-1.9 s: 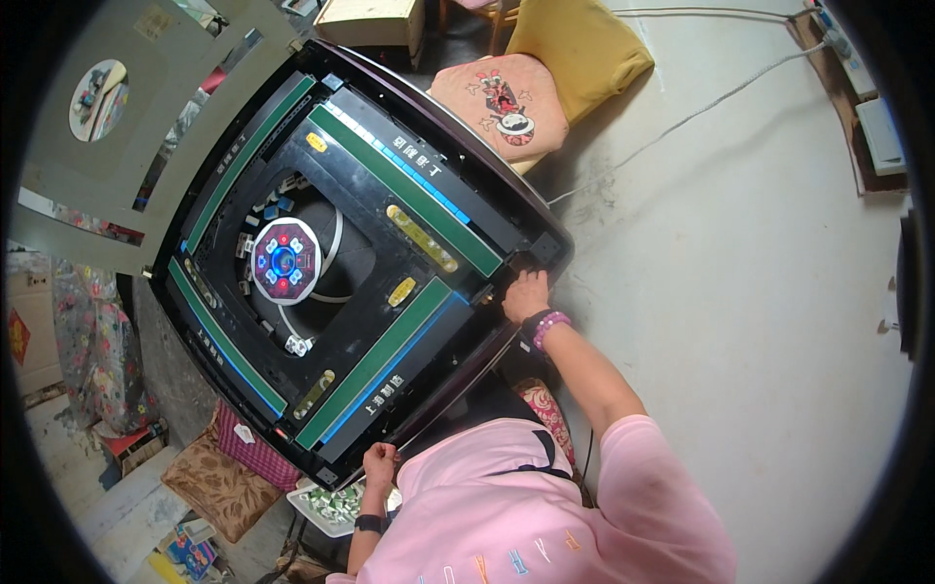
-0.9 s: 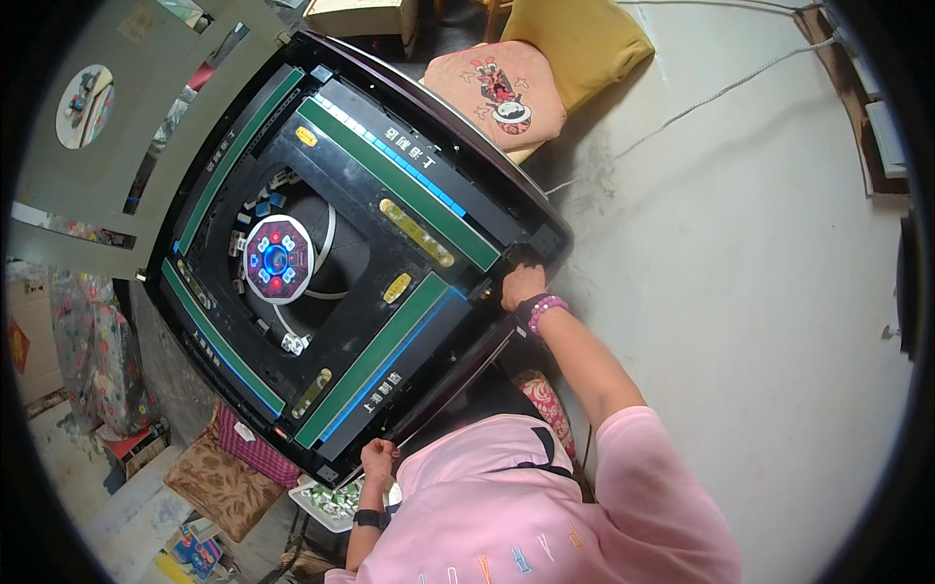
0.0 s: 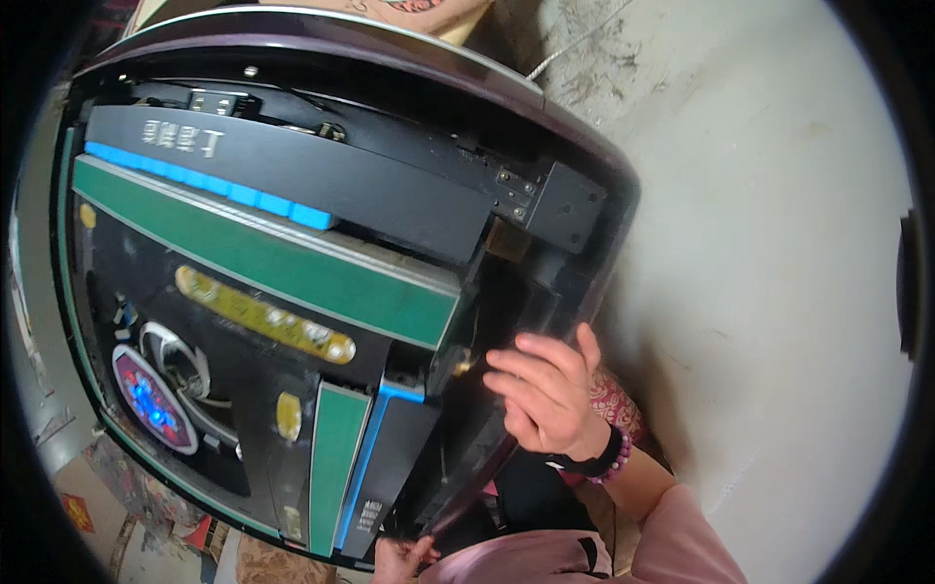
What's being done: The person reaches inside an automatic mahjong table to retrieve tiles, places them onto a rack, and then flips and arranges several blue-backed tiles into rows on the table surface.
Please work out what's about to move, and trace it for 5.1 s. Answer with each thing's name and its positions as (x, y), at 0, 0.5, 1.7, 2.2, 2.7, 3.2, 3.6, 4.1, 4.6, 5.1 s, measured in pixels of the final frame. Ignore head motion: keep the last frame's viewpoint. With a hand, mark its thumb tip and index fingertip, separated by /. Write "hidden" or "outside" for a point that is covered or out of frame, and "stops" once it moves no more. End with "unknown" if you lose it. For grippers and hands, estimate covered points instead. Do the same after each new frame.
left hand: (428, 539)/(430, 552) (427, 545)/(430, 559) (431, 535)/(432, 551) (427, 521)/(430, 540) (431, 499)/(432, 513) (434, 490)/(432, 500) (440, 484)/(441, 495) (439, 488)/(441, 500) (439, 493)/(440, 502) (437, 500)/(437, 511)
right hand: (511, 397)/(498, 376) (511, 419)/(493, 396) (504, 390)/(491, 374) (581, 392)/(579, 372) unknown

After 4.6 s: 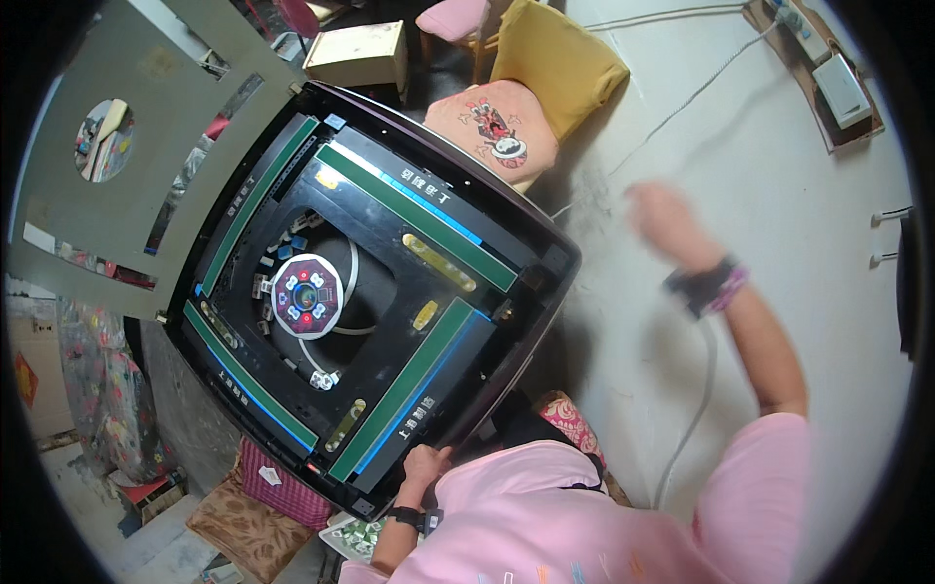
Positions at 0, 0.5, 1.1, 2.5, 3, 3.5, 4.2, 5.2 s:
left hand: (450, 449)/(446, 462) (447, 455)/(442, 469) (445, 458)/(440, 473) (432, 479)/(433, 492) (434, 477)/(434, 492) (439, 474)/(438, 490) (455, 469)/(448, 486) (452, 458)/(462, 467)
right hand: (643, 213)/(644, 206) (531, 315)/(530, 306) (523, 313)/(522, 308) (515, 344)/(513, 334) (516, 345)/(511, 335) (517, 347)/(512, 338) (527, 345)/(522, 339) (364, 317)/(344, 298)

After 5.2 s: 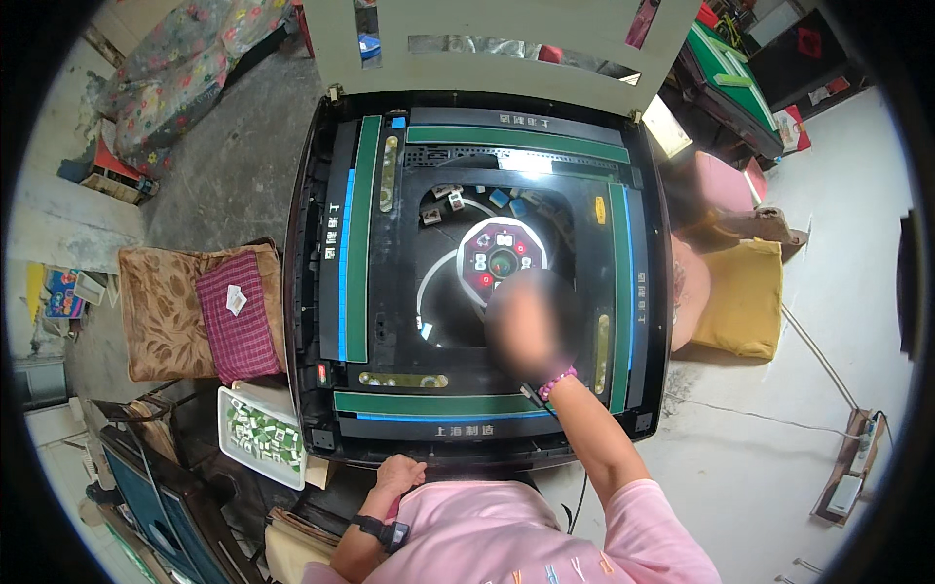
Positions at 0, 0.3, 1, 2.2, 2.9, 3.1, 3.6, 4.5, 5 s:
left hand: (426, 464)/(423, 475) (424, 458)/(413, 464) (411, 444)/(396, 454) (410, 447)/(402, 463) (414, 450)/(407, 465) (417, 450)/(412, 466) (415, 454)/(412, 472) (421, 460)/(417, 476) (420, 462)/(417, 476)
right hand: (506, 316)/(513, 288) (521, 320)/(532, 293) (835, 456)/(847, 446) (839, 472)/(855, 453) (721, 444)/(739, 424) (668, 416)/(680, 398) (549, 326)/(548, 317) (529, 299)/(525, 280) (525, 292)/(524, 263)

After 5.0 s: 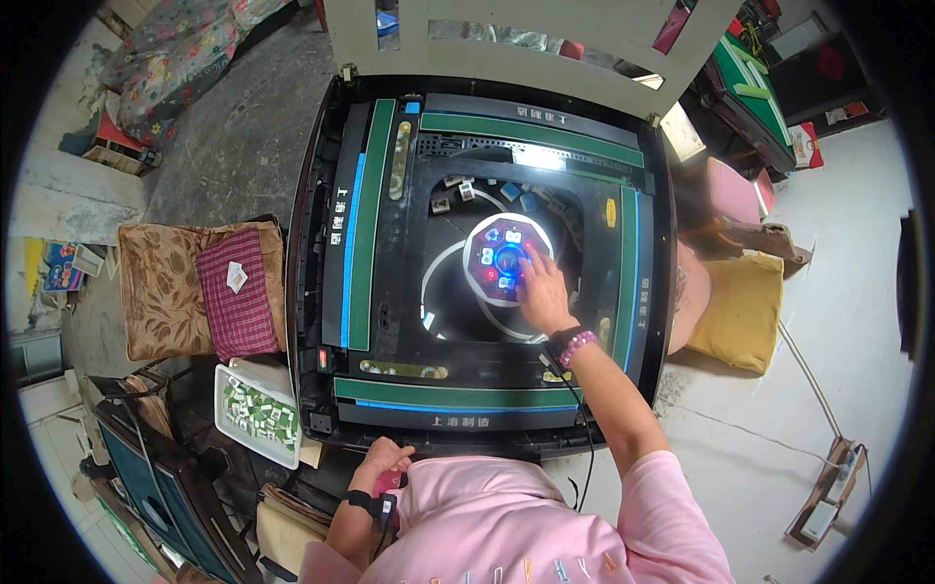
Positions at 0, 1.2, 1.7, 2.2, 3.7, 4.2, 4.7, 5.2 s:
left hand: (411, 449)/(407, 462) (411, 449)/(407, 462) (412, 449)/(408, 462) (412, 453)/(407, 466) (418, 448)/(411, 462) (420, 448)/(413, 460) (417, 448)/(410, 461) (431, 428)/(424, 441)
right hand: (523, 289)/(524, 260) (530, 292)/(532, 259) (504, 277)/(520, 245) (504, 260)/(503, 234) (500, 267)/(517, 239) (509, 258)/(513, 231) (502, 267)/(512, 232) (553, 274)/(565, 256)

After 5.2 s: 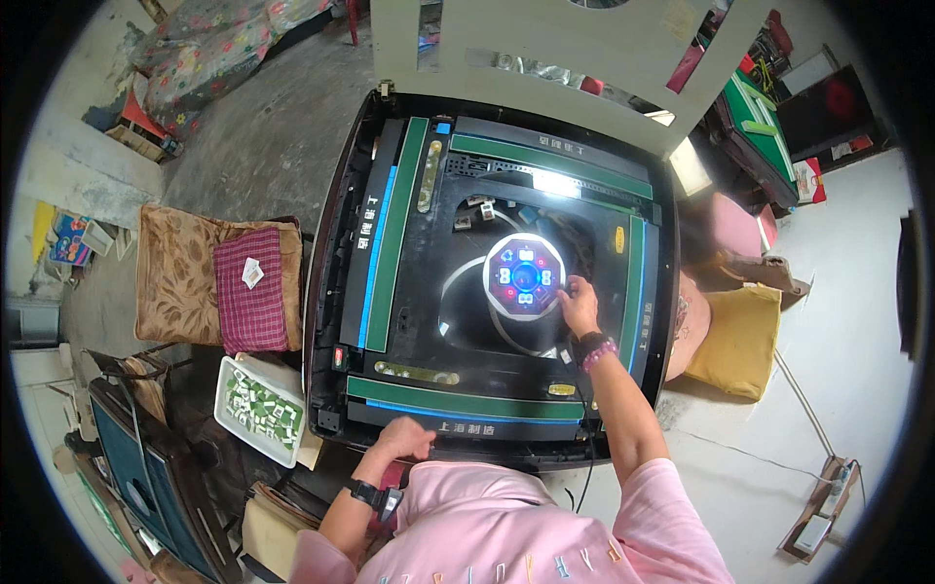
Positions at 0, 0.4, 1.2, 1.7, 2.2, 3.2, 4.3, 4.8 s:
left hand: (433, 435)/(425, 449) (481, 296)/(458, 276) (489, 280)/(481, 272) (493, 278)/(474, 268) (491, 279)/(476, 269) (491, 279)/(474, 270) (497, 300)/(484, 269) (502, 301)/(495, 278)
right hand: (558, 293)/(570, 277) (540, 277)/(557, 274) (533, 287)/(537, 284) (533, 299)/(537, 290) (513, 305)/(531, 299) (511, 307)/(536, 303) (507, 304)/(520, 301) (503, 303)/(512, 306)

